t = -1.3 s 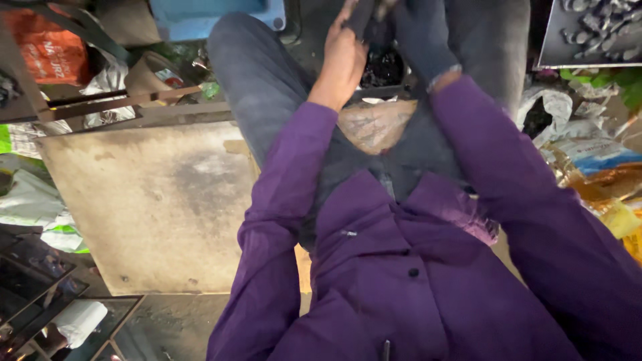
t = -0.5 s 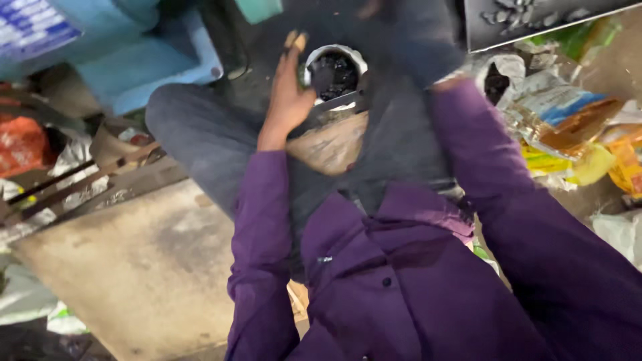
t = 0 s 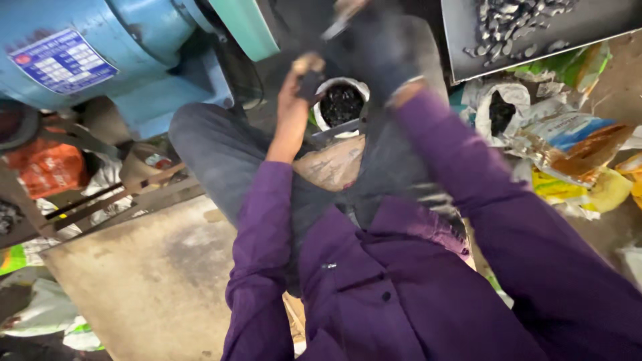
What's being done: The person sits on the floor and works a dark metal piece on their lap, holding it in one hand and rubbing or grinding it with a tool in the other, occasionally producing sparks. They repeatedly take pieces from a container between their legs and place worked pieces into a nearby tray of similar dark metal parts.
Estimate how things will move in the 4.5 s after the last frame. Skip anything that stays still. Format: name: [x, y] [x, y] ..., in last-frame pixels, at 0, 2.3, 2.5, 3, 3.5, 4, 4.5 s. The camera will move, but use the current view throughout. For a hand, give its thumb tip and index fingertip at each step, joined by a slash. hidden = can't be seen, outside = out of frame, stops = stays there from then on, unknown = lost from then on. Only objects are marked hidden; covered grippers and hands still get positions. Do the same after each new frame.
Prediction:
small dark metal part: [335, 28] [310, 64] [297, 66] hidden hidden hidden hidden
left hand: [308, 96]/[303, 62] [300, 78]/[297, 55] [298, 85]/[293, 58] [308, 108]/[302, 76] [313, 95]/[300, 68] [284, 79]/[290, 62] [292, 78]/[290, 61]
right hand: [350, 32]/[349, 21] [320, 71]/[327, 64] [308, 72]/[308, 69] [347, 64]/[347, 54] unknown

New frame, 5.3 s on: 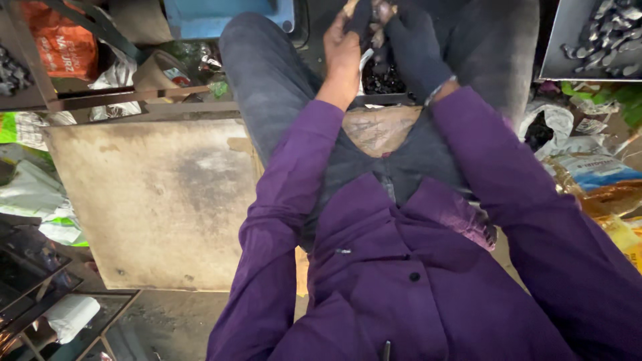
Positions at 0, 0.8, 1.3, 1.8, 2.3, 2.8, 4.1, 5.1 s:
small dark metal part: hidden hidden hidden hidden [369, 10] [383, 18] [382, 5] hidden
left hand: [364, 21]/outside [364, 24]/outside [379, 76]/[385, 43] [369, 58]/[370, 16] [353, 25]/[365, 8] [354, 30]/[358, 10] [369, 36]/[373, 1] [373, 53]/[372, 9]

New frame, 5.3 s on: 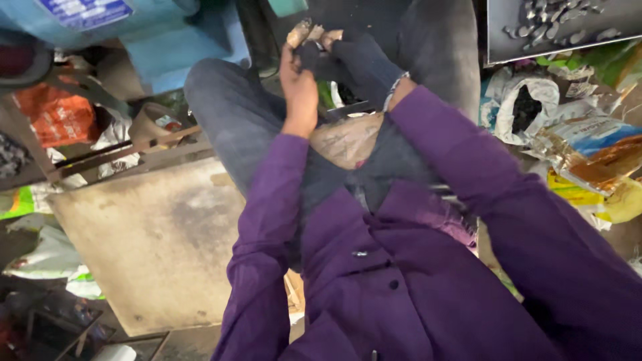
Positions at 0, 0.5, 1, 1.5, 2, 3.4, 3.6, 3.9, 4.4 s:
small dark metal part: hidden hidden hidden hidden hidden hidden hidden [308, 38] [313, 24]
left hand: [316, 57]/[305, 32] [307, 33]/[317, 22] [308, 42]/[308, 24] [315, 49]/[316, 26] [325, 45]/[325, 22] [353, 89]/[358, 59] [341, 55]/[346, 35] [298, 43]/[299, 30] [308, 42]/[317, 25]
right hand: [327, 62]/[324, 54] [324, 24]/[323, 30] [332, 43]/[333, 45] [328, 42]/[334, 48] unknown

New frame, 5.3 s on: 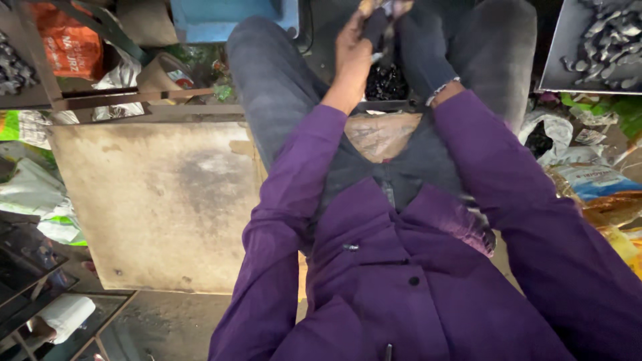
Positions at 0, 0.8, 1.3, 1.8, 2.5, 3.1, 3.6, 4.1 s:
small dark metal part: [386, 8] [379, 9] [387, 40] hidden hidden hidden hidden hidden
small dark metal part: hidden hidden hidden hidden [372, 2] [369, 18] [380, 18] hidden
left hand: [372, 34]/[377, 1] [369, 39]/[373, 4] [368, 67]/[379, 25] [385, 44]/[389, 22] [358, 21]/[372, 7] [356, 21]/[358, 3] [360, 28]/[364, 2] [375, 31]/[379, 2]
right hand: [403, 12]/[402, 16] [389, 30]/[384, 30] [427, 15]/[437, 8] outside outside/[375, 10] [388, 22]/[392, 22] [384, 33]/[390, 18] [405, 10]/[402, 12]

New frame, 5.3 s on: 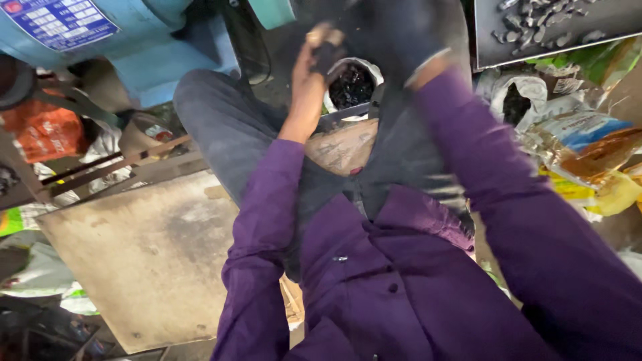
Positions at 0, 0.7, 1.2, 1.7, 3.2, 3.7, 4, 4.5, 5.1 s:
small dark metal part: hidden [295, 43] [304, 30] hidden [310, 39] hidden hidden hidden hidden
small dark metal part: hidden hidden hidden hidden hidden hidden [301, 55] [311, 35] [307, 44]
left hand: [324, 82]/[321, 39] [291, 52]/[293, 34] [302, 47]/[306, 30] [314, 50]/[309, 21] [311, 73]/[305, 38] [339, 79]/[342, 44] [290, 58]/[294, 46] [299, 43]/[302, 24] [297, 52]/[296, 34]
right hand: [361, 16]/[358, 4] [312, 48]/[309, 56] [313, 37]/[309, 47] [330, 22]/[332, 28] [333, 41]/[330, 30] [378, 18]/[385, 7] [313, 71]/[307, 76] [311, 25]/[310, 36] [317, 47]/[318, 48]

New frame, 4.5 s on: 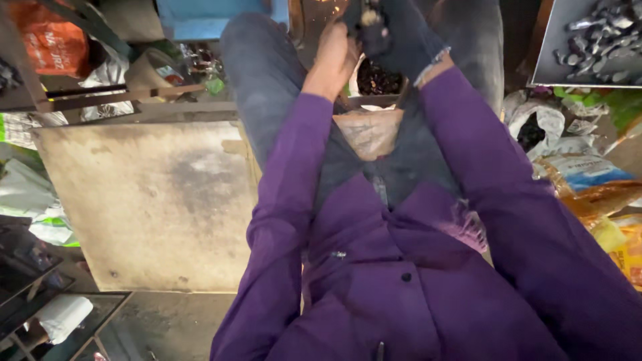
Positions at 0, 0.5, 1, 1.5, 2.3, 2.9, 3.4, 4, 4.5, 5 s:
small dark metal part: [369, 6] [362, 16] [370, 13] [370, 19] [370, 29] hidden hidden hidden hidden hidden
small dark metal part: hidden hidden hidden hidden hidden [371, 11] [344, 48] [355, 32] [361, 23] [362, 11]
left hand: [354, 12]/outside [348, 21]/[351, 1] [354, 30]/outside [368, 23]/outside [357, 51]/[366, 16] [359, 40]/[353, 5] [343, 36]/[336, 7] [343, 33]/[345, 7] [349, 27]/[358, 9] [355, 35]/[359, 8]
right hand: outside/[369, 6] [373, 21]/[372, 23] [378, 16]/[376, 24] [389, 21]/[396, 12] [413, 19]/[417, 4] [396, 13]/[393, 9] [355, 43]/[346, 52] [367, 36]/[355, 48] [370, 9]/[373, 30] [373, 26]/[384, 18]

